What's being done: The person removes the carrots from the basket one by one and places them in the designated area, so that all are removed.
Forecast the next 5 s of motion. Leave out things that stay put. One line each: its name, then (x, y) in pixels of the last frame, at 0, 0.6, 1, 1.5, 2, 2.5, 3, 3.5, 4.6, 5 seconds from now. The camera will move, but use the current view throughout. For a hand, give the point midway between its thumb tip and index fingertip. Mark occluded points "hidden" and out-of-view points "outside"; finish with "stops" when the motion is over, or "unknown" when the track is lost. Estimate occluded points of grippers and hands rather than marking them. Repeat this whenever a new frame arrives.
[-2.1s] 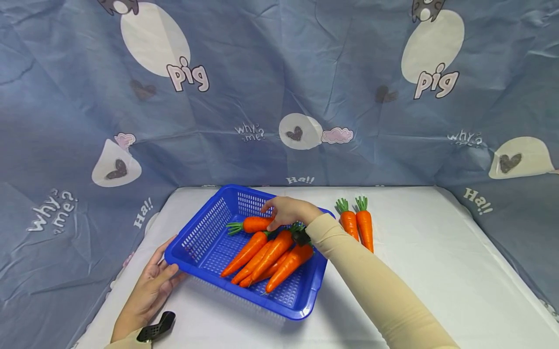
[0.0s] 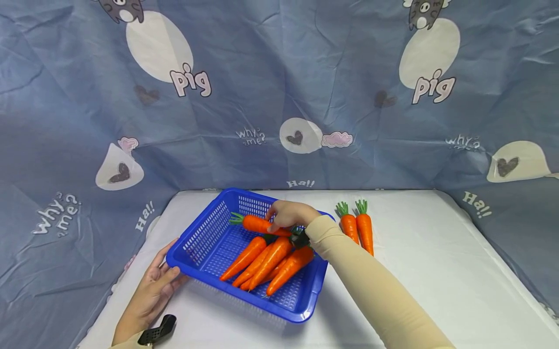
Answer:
orange toy carrot: (261, 226) (261, 220) (266, 217) (282, 212) (311, 211) (339, 211) (375, 214) (388, 225) (384, 233) (385, 233)
right hand: (261, 226) (261, 224) (266, 221) (282, 218) (308, 217) (336, 217) (371, 221) (383, 230) (379, 239) (379, 238)

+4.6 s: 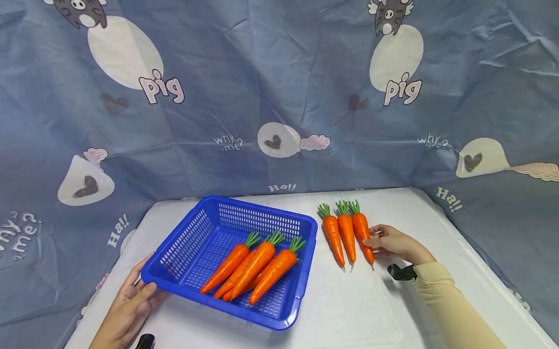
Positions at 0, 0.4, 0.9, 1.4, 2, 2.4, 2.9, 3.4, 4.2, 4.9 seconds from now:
right hand: (360, 238) (360, 238) (361, 237) (362, 240) (362, 240) (361, 240) (359, 238) (364, 223) (318, 220) (283, 238)

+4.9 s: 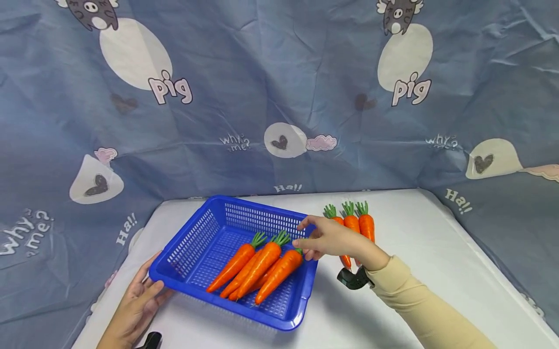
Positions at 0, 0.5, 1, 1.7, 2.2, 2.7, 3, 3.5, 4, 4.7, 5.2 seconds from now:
orange toy carrot: (280, 272) (280, 272) (274, 268) (263, 256) (264, 263) (265, 264) (260, 262) (258, 262) (264, 260) (267, 260) (270, 253)
orange toy carrot: (261, 266) (261, 266) (261, 266) (247, 251) (246, 249) (238, 235) stops
right hand: (290, 238) (277, 247) (274, 248) (268, 247) (263, 250) (254, 251) (251, 249) (250, 247) (254, 244) (254, 245) (257, 237)

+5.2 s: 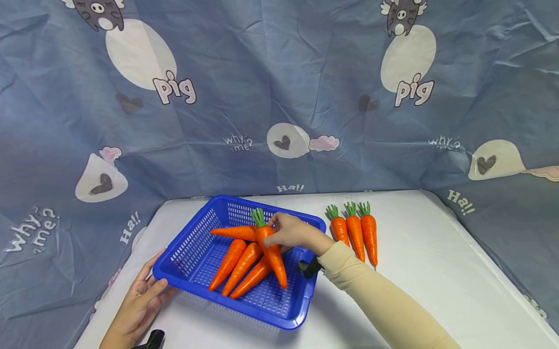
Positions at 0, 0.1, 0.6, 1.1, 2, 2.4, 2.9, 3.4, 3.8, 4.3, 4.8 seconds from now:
orange toy carrot: (273, 253) (273, 252) (282, 250) (293, 243) (322, 237) (333, 236) (347, 236) (373, 232) (388, 233) (388, 238) (387, 238)
right hand: (260, 237) (261, 236) (269, 234) (279, 226) (309, 220) (320, 219) (335, 219) (364, 218) (380, 220) (381, 225) (380, 225)

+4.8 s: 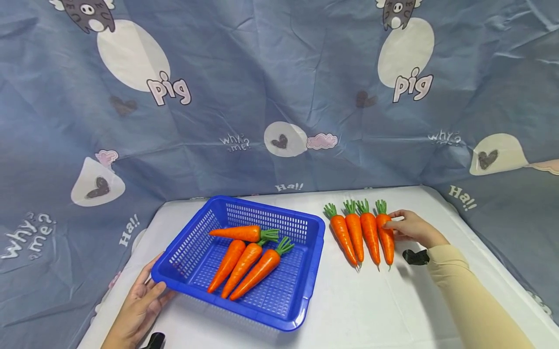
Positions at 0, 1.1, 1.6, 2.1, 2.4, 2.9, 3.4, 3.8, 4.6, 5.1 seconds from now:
right hand: (380, 223) (370, 206) (326, 209) (286, 228) (274, 243) (268, 253) (269, 260) (265, 256) stops

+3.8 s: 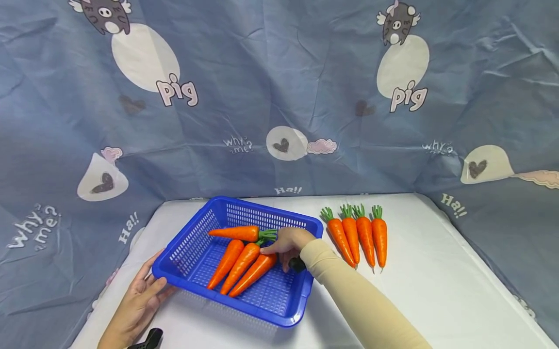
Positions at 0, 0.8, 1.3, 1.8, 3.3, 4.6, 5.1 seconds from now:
orange toy carrot: (257, 270) (255, 268) (255, 266) (255, 265) (269, 258) (300, 235) (316, 236)
right hand: (264, 256) (262, 253) (262, 253) (262, 250) (269, 240) (293, 214) (309, 212)

